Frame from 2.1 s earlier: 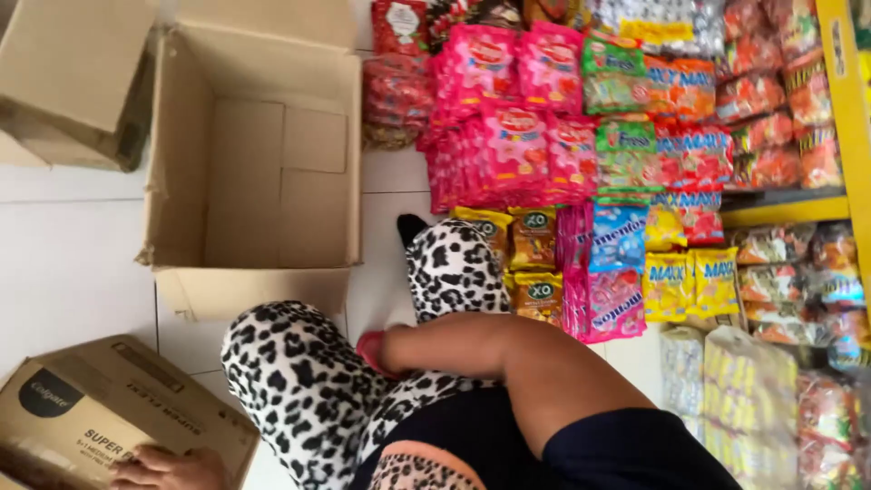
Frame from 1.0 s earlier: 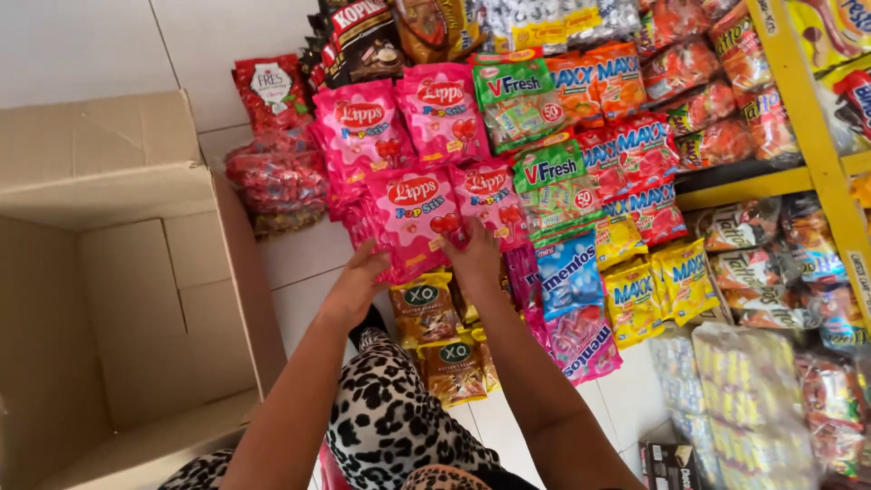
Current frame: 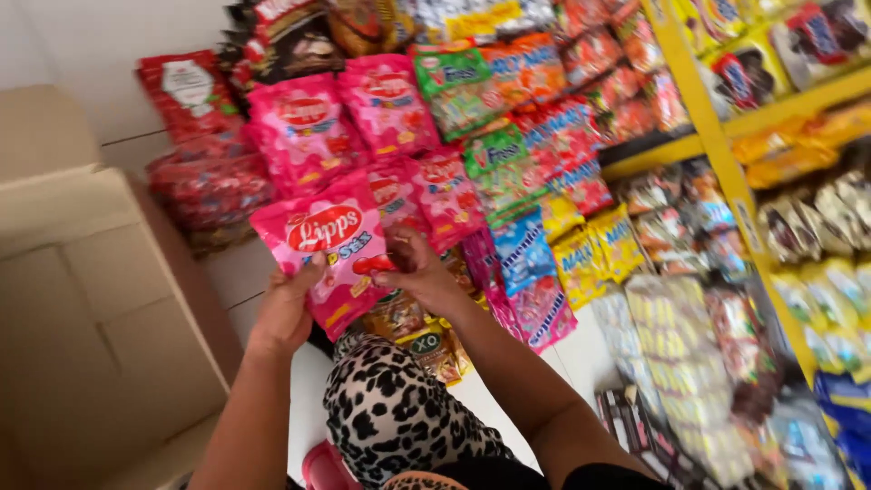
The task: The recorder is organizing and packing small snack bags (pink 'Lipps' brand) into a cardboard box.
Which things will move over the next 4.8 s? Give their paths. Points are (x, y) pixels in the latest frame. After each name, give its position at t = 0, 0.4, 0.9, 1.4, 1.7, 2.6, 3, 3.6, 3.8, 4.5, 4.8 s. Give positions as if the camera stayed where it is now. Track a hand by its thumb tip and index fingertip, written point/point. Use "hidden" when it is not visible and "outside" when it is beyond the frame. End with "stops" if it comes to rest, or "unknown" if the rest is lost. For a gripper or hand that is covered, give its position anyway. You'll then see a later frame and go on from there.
pink Lipps snack bag: (331, 248) (371, 238) (369, 233) (333, 250) (289, 266) outside (99, 398) (173, 362) (181, 357) (159, 400) (159, 400)
pink Lipps snack bag: (446, 195) (446, 195) (454, 191) (434, 196) (393, 204) hidden hidden hidden hidden hidden hidden
left hand: (323, 259)/(323, 248) (353, 248)/(358, 237) (342, 236)/(350, 227) (307, 246)/(311, 234) (249, 266)/(271, 248) outside (91, 401)/(73, 385) (172, 373)/(169, 365) (177, 374)/(166, 367) (122, 275)/(124, 279) (298, 222)/(299, 228)
right hand: (380, 277)/(384, 231) (467, 236)/(469, 231) (479, 214)/(479, 212) (454, 220)/(452, 216) (422, 232)/(424, 210) (87, 354)/(79, 315) (142, 368)/(136, 355) (180, 353)/(194, 335) (212, 376)/(196, 358) (176, 315)/(156, 305) (319, 232)/(311, 223)

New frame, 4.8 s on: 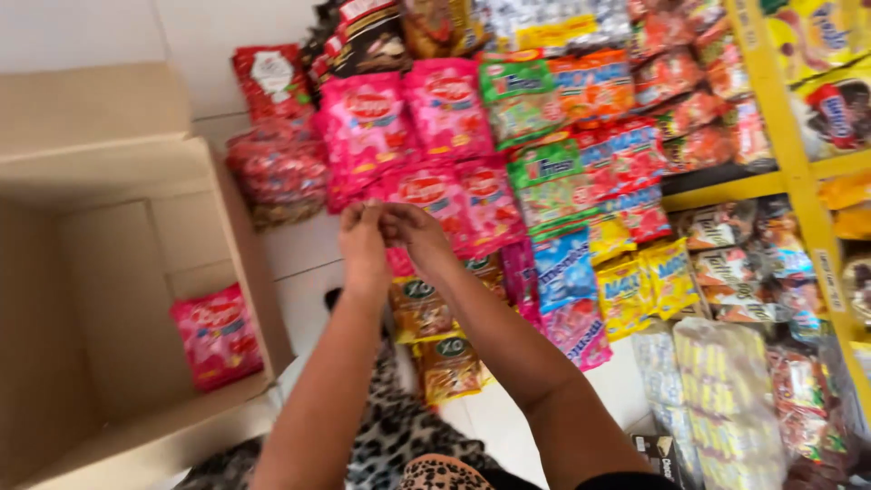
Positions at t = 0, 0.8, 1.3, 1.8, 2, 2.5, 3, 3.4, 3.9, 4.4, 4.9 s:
pink Lipps snack bag: (426, 207) (426, 207) (411, 224) (396, 243) (406, 264) (412, 269) (415, 294) hidden hidden hidden hidden
pink Lipps snack bag: (490, 201) (490, 201) (490, 201) (490, 201) (484, 207) (490, 225) (441, 246) (369, 255) (178, 316) (63, 349) (91, 365)
left hand: (376, 203)/(375, 209) (409, 203)/(412, 203) (414, 223)/(412, 212) (387, 242)/(384, 230) (382, 257)/(383, 246) (382, 254)/(397, 249) (379, 250)/(418, 244) (374, 261)/(347, 237) (167, 346)/(141, 292) (71, 361)/(40, 351) (97, 378)/(49, 367)
right hand: (390, 217)/(383, 208) (458, 155)/(461, 159) (466, 256)/(455, 242) (487, 243)/(480, 253) (485, 230)/(479, 239) (497, 255)/(495, 246) (460, 296)/(455, 270) (434, 297)/(426, 281) (248, 280)/(245, 240) (105, 341)/(109, 307) (120, 380)/(127, 349)

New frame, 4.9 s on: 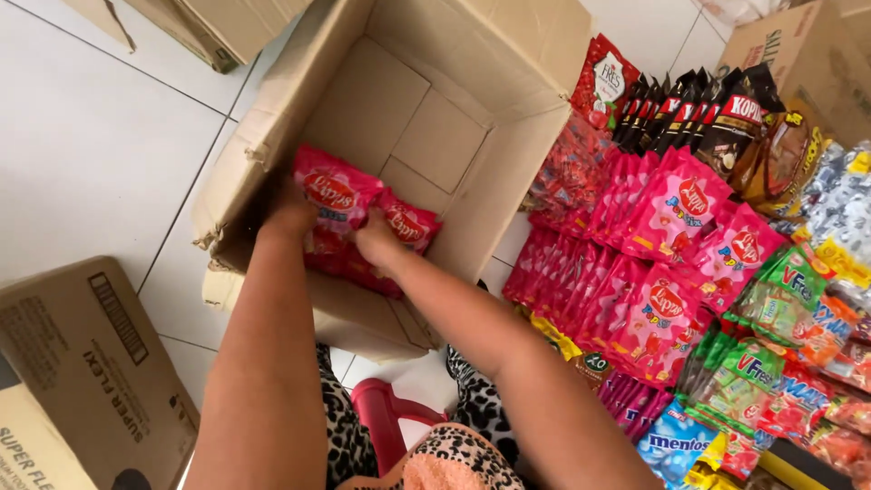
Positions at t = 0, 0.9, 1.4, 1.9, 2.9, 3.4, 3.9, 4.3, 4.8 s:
pink Lipps snack bag: (331, 201) (312, 216) stops
pink Lipps snack bag: (657, 320) (657, 320) (657, 320) (622, 308) (673, 316) (707, 317) (676, 323) (709, 384) (709, 379)
pink Lipps snack bag: hidden hidden hidden hidden (636, 320) (630, 333) (705, 388) hidden hidden
left hand: (317, 210)/(293, 170) (482, 229)/(480, 211) (631, 324)/(624, 319) (601, 314)/(583, 291) (662, 314)/(657, 295) (684, 307)/(677, 290) (662, 302)/(655, 292) (711, 394)/(705, 354) (722, 382)/(710, 346)
right hand: (345, 234)/(358, 210) (480, 265)/(470, 253) (619, 341)/(622, 334) (627, 346)/(632, 339) (628, 365)/(635, 359) (621, 356)/(633, 356) (699, 421)/(709, 408) (685, 405)/(708, 389) (696, 390)/(680, 372)

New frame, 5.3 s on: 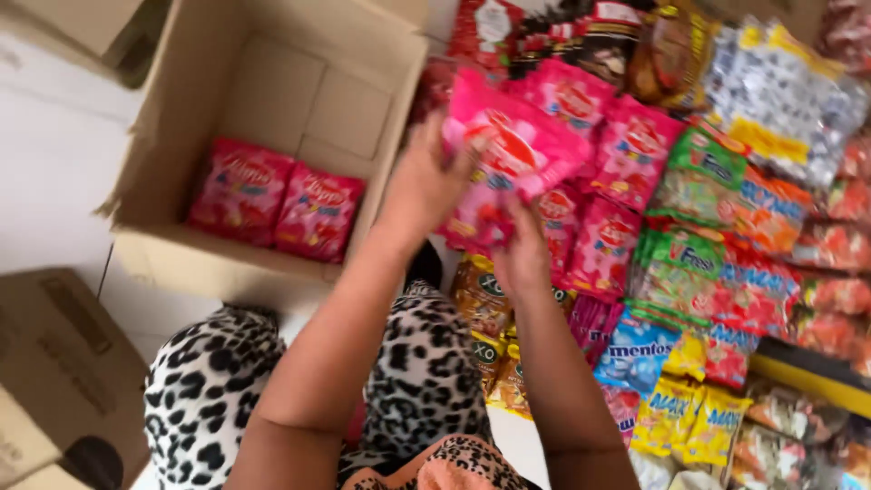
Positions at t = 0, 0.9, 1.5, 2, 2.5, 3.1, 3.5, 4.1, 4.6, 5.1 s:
pink Lipps snack bag: (501, 161) (353, 183) (339, 193) (336, 199) (336, 200) (343, 221) stops
pink Lipps snack bag: (555, 225) (555, 225) (555, 225) (555, 225) (555, 225) (555, 225) (555, 225) (562, 238) (589, 297) (576, 269)
pink Lipps snack bag: (607, 248) (607, 248) (607, 248) (607, 248) (607, 248) (607, 248) (607, 248) (607, 248) (607, 248) (626, 275)
left hand: (479, 145)/(444, 117) (336, 156)/(310, 156) (327, 186)/(305, 170) (326, 197)/(300, 176) (323, 207)/(301, 182) (403, 191)/(396, 179) (594, 260)/(588, 254) (601, 292)/(589, 282) (614, 300)/(608, 291) (595, 288)/(588, 262)
right hand: (515, 199)/(515, 177) (368, 204)/(368, 197) (347, 215)/(352, 204) (344, 230)/(377, 201) (333, 235)/(335, 208) (411, 242)/(408, 221) (575, 284)/(581, 276) (607, 299)/(599, 302) (603, 350)/(601, 339) (603, 311)/(592, 306)

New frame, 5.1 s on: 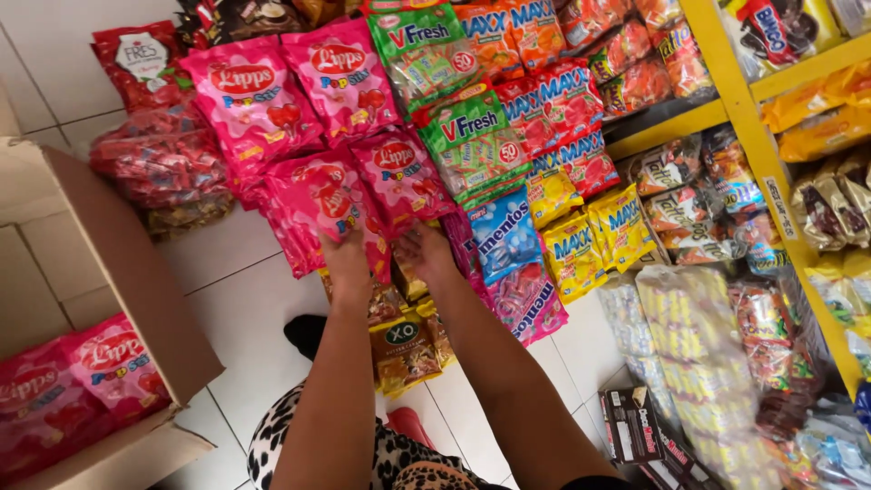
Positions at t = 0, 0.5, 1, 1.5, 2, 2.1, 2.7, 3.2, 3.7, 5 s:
pink Lipps snack bag: (347, 215) (342, 220) (338, 227) (364, 216) (394, 209) (382, 207) (70, 316) outside (24, 375) outside
left hand: (357, 224)/(335, 207) (336, 227)/(319, 214) (312, 218)/(315, 220) (362, 220)/(354, 209) (365, 206)/(361, 197) (352, 204)/(339, 186) (16, 336)/(11, 314) outside (7, 391)/outside (6, 298)/(3, 287)
right hand: (417, 219)/(409, 221) (407, 209)/(405, 213) (396, 212)/(404, 201) (363, 279)/(368, 257) (440, 206)/(434, 198) (427, 202)/(422, 202) (113, 282)/(117, 275) (8, 397)/outside (72, 383)/(58, 338) (60, 270)/(58, 261)

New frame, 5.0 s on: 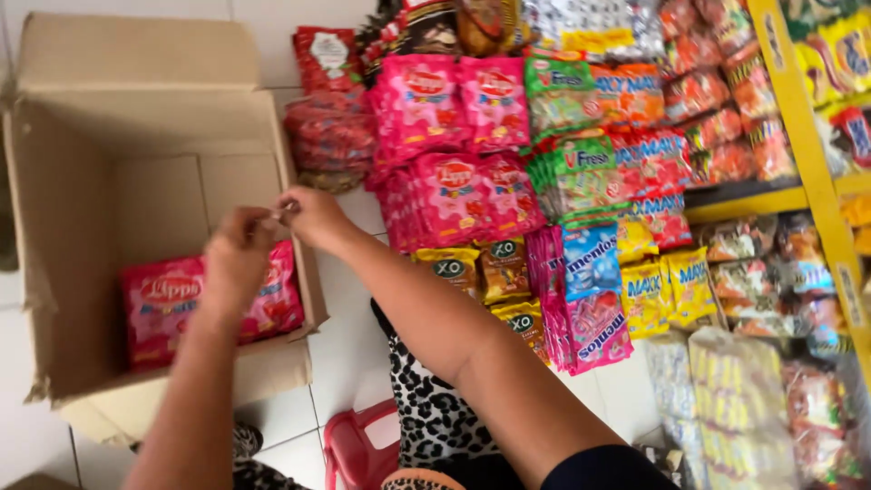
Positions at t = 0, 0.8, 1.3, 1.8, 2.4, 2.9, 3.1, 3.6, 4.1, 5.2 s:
pink Lipps snack bag: (422, 99) (431, 112) (346, 165) (330, 163) (330, 176) (296, 183) (290, 187) (242, 223) (127, 204) hidden
pink Lipps snack bag: hidden hidden (431, 100) (431, 100) (435, 104) (429, 114) (421, 126) (306, 194) (189, 251) (249, 304)
left hand: (269, 223)/(265, 214) (384, 185)/(385, 178) (344, 152)/(353, 149) (341, 169)/(325, 143) (325, 183)/(325, 169) (283, 187)/(277, 170) (260, 190)/(265, 179) (197, 220)/(218, 203) (182, 264)/(154, 227) (266, 318)/(221, 306)
right hand: (278, 215)/(278, 208) (431, 149)/(438, 140) (398, 168)/(399, 159) (429, 147)/(426, 148) (440, 134)/(475, 126) (440, 139)/(452, 125) (437, 155)/(453, 128) (355, 230)/(356, 185) (248, 271)/(249, 220) (280, 330)/(277, 319)

